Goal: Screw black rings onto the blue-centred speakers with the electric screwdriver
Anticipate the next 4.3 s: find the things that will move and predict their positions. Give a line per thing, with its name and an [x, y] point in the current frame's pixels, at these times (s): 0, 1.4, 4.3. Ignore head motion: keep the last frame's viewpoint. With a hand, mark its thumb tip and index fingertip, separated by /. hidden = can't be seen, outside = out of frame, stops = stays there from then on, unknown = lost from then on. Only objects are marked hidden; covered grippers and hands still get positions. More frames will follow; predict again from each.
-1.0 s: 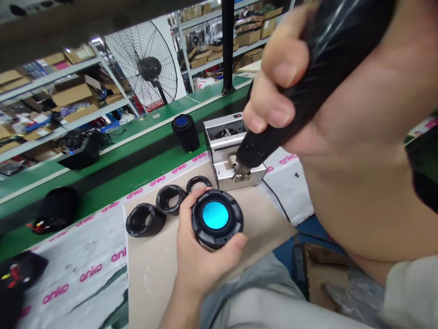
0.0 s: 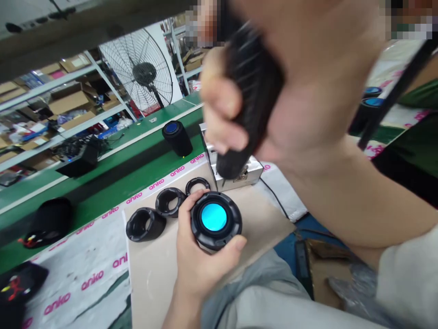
black electric screwdriver: [246, 87] [270, 70] hidden

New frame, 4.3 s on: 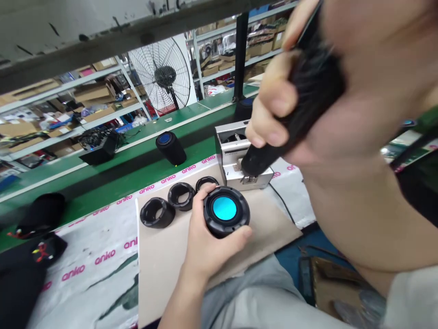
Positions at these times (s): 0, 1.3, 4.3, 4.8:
black speaker with blue centre: hidden hidden [120, 156] [154, 257]
left hand: [250, 225]/[213, 187] [253, 226]/[220, 189] [133, 167]/[87, 132] [175, 274]/[125, 236]

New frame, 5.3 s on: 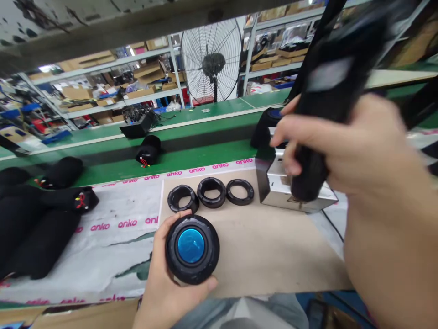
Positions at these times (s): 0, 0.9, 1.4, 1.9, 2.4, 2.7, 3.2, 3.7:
black electric screwdriver: hidden [252, 199] [257, 226] [251, 223] [234, 216] [237, 217] [226, 233] [236, 234]
black plastic ring: [240, 191] [236, 192] [216, 229] [196, 246] [197, 237] [194, 248] [195, 245] [198, 246]
left hand: [211, 268]/[175, 217] [213, 270]/[179, 217] [231, 289]/[183, 202] [231, 280]/[173, 203] [230, 307]/[173, 201] [232, 305]/[173, 201] [233, 305]/[169, 200] [237, 310]/[172, 202]

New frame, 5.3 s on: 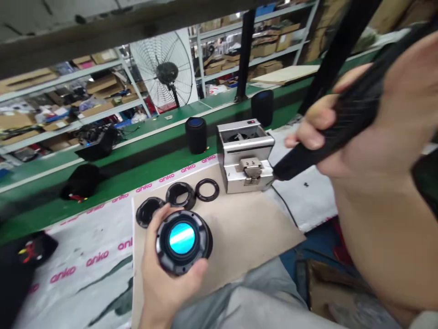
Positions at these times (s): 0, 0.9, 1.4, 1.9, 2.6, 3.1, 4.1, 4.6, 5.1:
black electric screwdriver: [346, 114] hidden hidden hidden [305, 89] [292, 100] hidden hidden [307, 83]
black speaker with blue centre: [183, 240] [221, 215] stops
black plastic ring: [182, 240] [221, 214] stops
left hand: [205, 249]/[168, 206] [249, 235]/[210, 190] [253, 237]/[210, 190] [248, 235]/[209, 192] [248, 230]/[211, 189] [245, 232]/[209, 191] [250, 235]/[209, 190] [252, 228]/[207, 189] [248, 232]/[208, 189]

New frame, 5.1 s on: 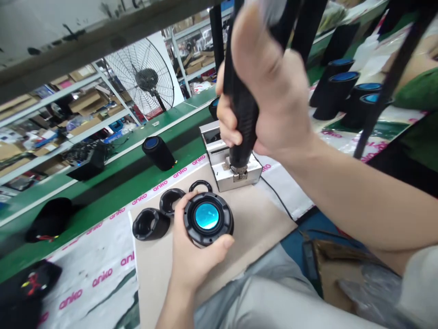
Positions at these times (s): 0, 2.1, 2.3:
black speaker with blue centre: [208, 218] [212, 232] [207, 217]
left hand: [233, 231]/[194, 195] [231, 235]/[212, 216] [230, 230]/[198, 192]

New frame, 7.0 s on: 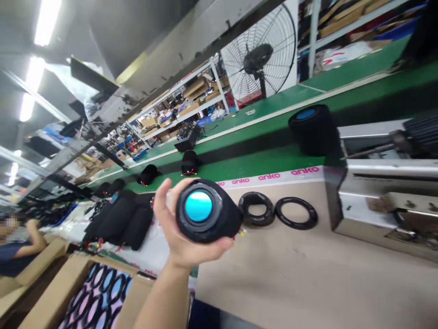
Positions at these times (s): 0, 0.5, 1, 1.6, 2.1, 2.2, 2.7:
black electric screwdriver: hidden hidden hidden [302, 214] [287, 246] [284, 246] [269, 244]
black speaker with blue centre: [207, 211] [248, 266] [252, 271] [241, 267] [235, 262] [237, 269] [239, 263]
black plastic ring: [296, 213] [296, 213] [296, 213] [290, 208] [251, 258] [248, 259] [236, 262]
left hand: [239, 245]/[168, 180] outside/[218, 222] [275, 315]/[240, 234] [268, 308]/[228, 233] [265, 310]/[231, 228] [262, 313]/[236, 232] [265, 310]/[228, 214]

